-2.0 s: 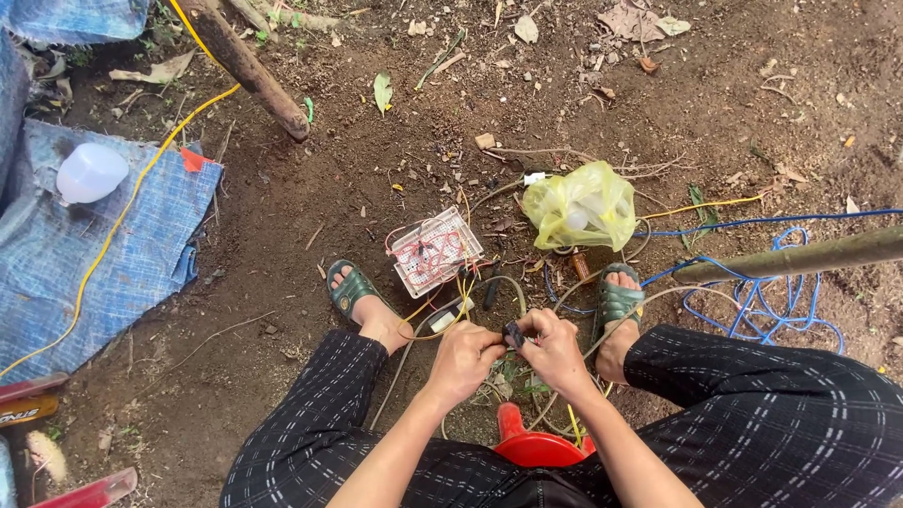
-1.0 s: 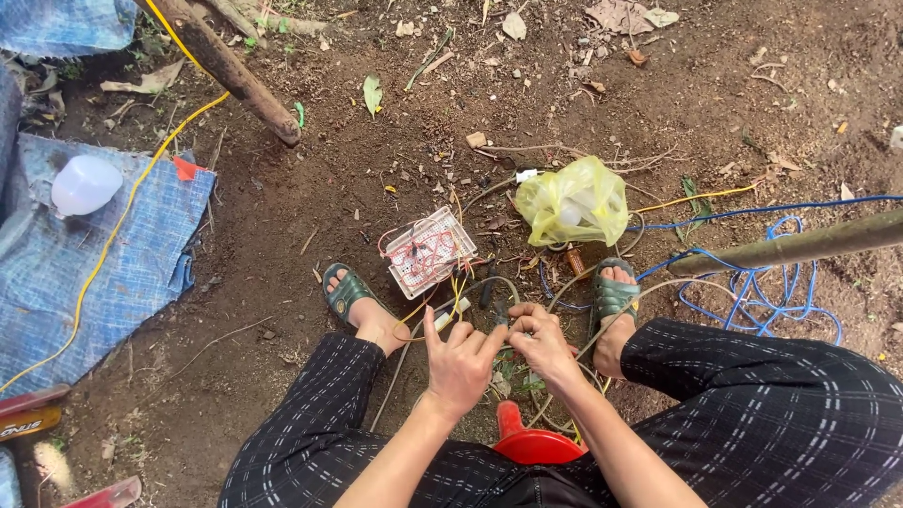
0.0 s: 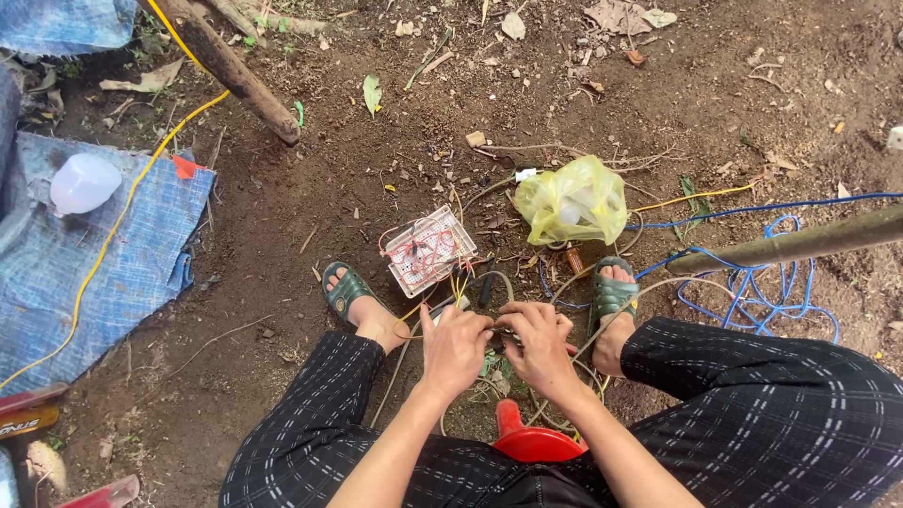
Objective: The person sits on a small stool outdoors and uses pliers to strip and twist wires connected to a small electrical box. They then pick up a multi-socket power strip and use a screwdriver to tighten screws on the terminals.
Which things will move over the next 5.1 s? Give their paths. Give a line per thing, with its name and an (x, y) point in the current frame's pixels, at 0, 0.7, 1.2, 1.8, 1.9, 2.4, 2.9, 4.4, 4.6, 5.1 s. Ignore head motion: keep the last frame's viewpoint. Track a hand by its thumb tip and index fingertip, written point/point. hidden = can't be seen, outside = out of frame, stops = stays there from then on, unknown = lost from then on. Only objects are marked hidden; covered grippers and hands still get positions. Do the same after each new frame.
right hand: (506, 341)/(499, 327) (509, 333)/(504, 333) (506, 330)/(506, 328) (502, 330)/(513, 310) (504, 327)/(514, 305) (497, 331)/(494, 330) (501, 342)/(489, 332) (500, 331)/(506, 315) (501, 328)/(512, 307) (500, 328)/(498, 318)

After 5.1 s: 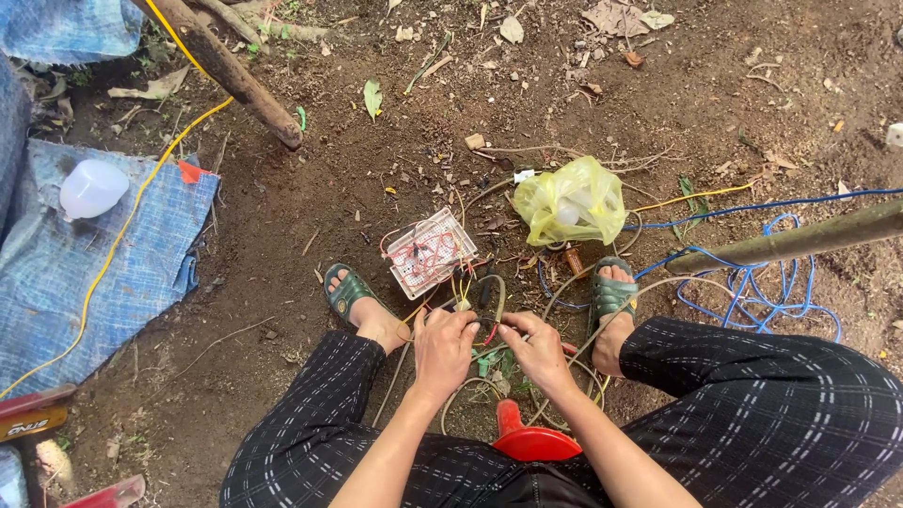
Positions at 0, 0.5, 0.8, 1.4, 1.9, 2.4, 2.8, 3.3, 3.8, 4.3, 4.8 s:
left hand: (476, 323)/(475, 319) (475, 328)/(479, 330) (478, 337)/(483, 329) (487, 346)/(482, 329) (490, 343)/(488, 327) (491, 345)/(492, 333) stops
right hand: (501, 329)/(499, 319) (487, 327)/(486, 331) (492, 326)/(490, 331) (489, 332)/(490, 334) (491, 334)/(491, 338) (498, 342)/(492, 342) (499, 343)/(493, 344) (500, 346)/(493, 344) (502, 355)/(500, 339) (497, 346)/(500, 343) (501, 341)/(504, 342)

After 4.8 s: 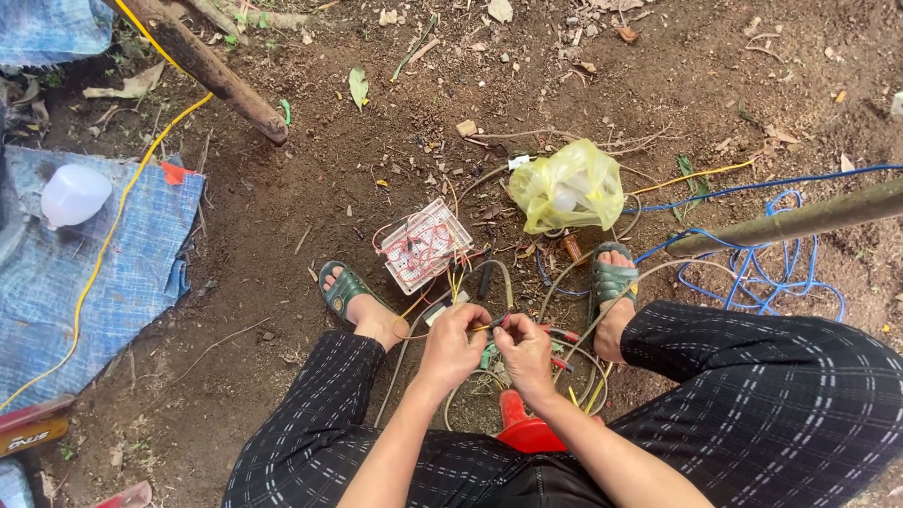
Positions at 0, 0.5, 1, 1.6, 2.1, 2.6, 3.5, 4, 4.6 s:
grey cable with black taped joint: (498, 322) (500, 317) (497, 313) (485, 313) (483, 315) (464, 298) (487, 320) (477, 258) (496, 280)
thin yellow switchboard wire: (412, 336) (411, 337) (412, 334) (406, 335) (405, 337) (389, 333) (409, 340) (394, 326) (401, 323)
left hand: (482, 337)/(489, 327) (476, 336)/(483, 312) (485, 332)/(486, 313) (477, 329)/(480, 322) (476, 329)/(482, 321) (454, 310)/(461, 302) (486, 326)/(487, 326) (468, 270)/(472, 262) (487, 289)/(488, 284)
right hand: (495, 331)/(498, 332) (494, 328)/(498, 330) (493, 324)/(495, 325) (487, 319)/(485, 314) (491, 324)/(488, 324) (508, 316)/(500, 310) (488, 330)/(485, 348) (474, 380)/(468, 360) (512, 335)/(512, 326)

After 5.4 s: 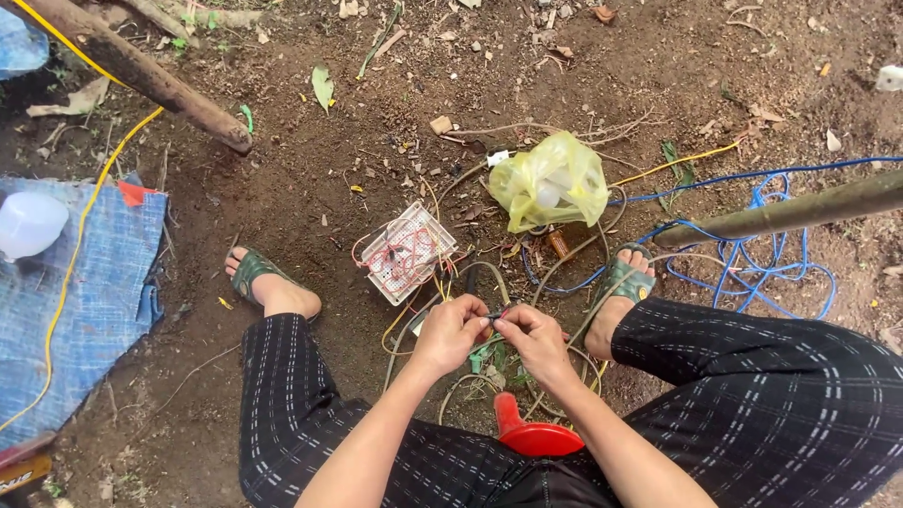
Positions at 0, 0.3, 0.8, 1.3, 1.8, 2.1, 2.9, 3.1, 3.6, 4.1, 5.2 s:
right hand: (496, 323)/(498, 331) (499, 323)/(500, 330) (503, 327)/(501, 331) (501, 333)/(495, 323) (501, 324)/(499, 321) (499, 326)/(498, 324) (499, 327)/(502, 328) (499, 324)/(499, 327) (513, 323)/(509, 320) (503, 319)/(501, 312) (517, 302)/(509, 292)

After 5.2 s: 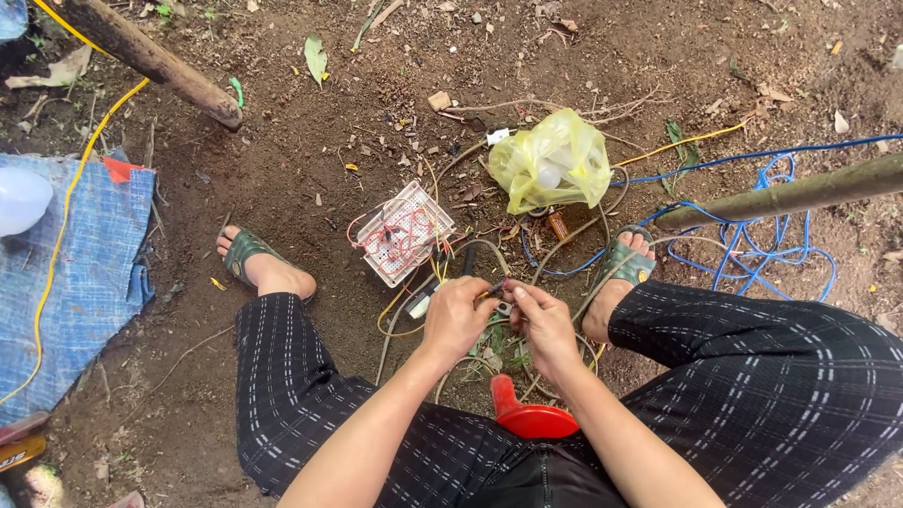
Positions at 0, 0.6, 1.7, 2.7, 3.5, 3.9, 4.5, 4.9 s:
white switchboard with yellow sockets: (404, 233) (404, 233) (404, 233) (419, 221) (498, 215) (492, 179) (462, 151) (443, 138)
grey cable with black taped joint: (504, 289) (496, 292) (498, 284) (279, 189) hidden (445, 293) (390, 437) (393, 436)
thin yellow switchboard wire: (384, 327) (385, 327) (384, 329) (319, 252) (340, 259) (390, 252) (346, 288) (349, 289)
left hand: (494, 306)/(488, 297) (489, 305)/(484, 300) (484, 282)/(490, 283) (380, 200)/(392, 186) (497, 235)/(491, 219) (470, 191)/(470, 164) (387, 167)/(397, 140) (374, 175)/(394, 144)
right hand: (516, 290)/(508, 280) (503, 291)/(501, 292) (493, 293)/(489, 298) (438, 202)/(446, 222) (487, 314)/(478, 307) (507, 308)/(487, 296) (554, 179)/(585, 116) (529, 176)/(504, 167)

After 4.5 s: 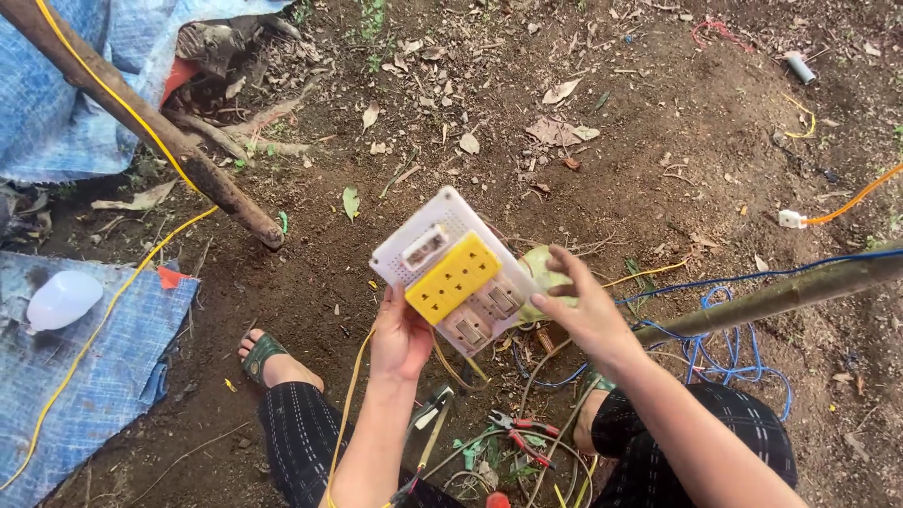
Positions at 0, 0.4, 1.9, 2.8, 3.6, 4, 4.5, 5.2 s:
white switchboard with yellow sockets: (454, 275) (440, 264) (505, 325) (401, 266) (330, 257) (316, 255) (277, 268) (286, 268)
grey cable with black taped joint: (420, 463) (409, 449) (417, 421) stops
thin yellow switchboard wire: (348, 388) (353, 388) (664, 269) (498, 126) (389, 83) (373, 80) (308, 90) (323, 88)
left hand: (396, 285)/(404, 265) (383, 291)/(401, 268) (480, 379)/(470, 332) (376, 319)/(377, 286) (302, 326)/(310, 286) (290, 323)/(294, 294) (250, 343)/(256, 308) (261, 342)/(262, 303)
right hand: (527, 296)/(547, 254) (508, 294)/(488, 288) (517, 311)/(534, 314) (525, 273)/(517, 252) (525, 285)/(516, 257) (513, 326)/(496, 291) (497, 332)/(499, 324) (493, 379)/(508, 374)

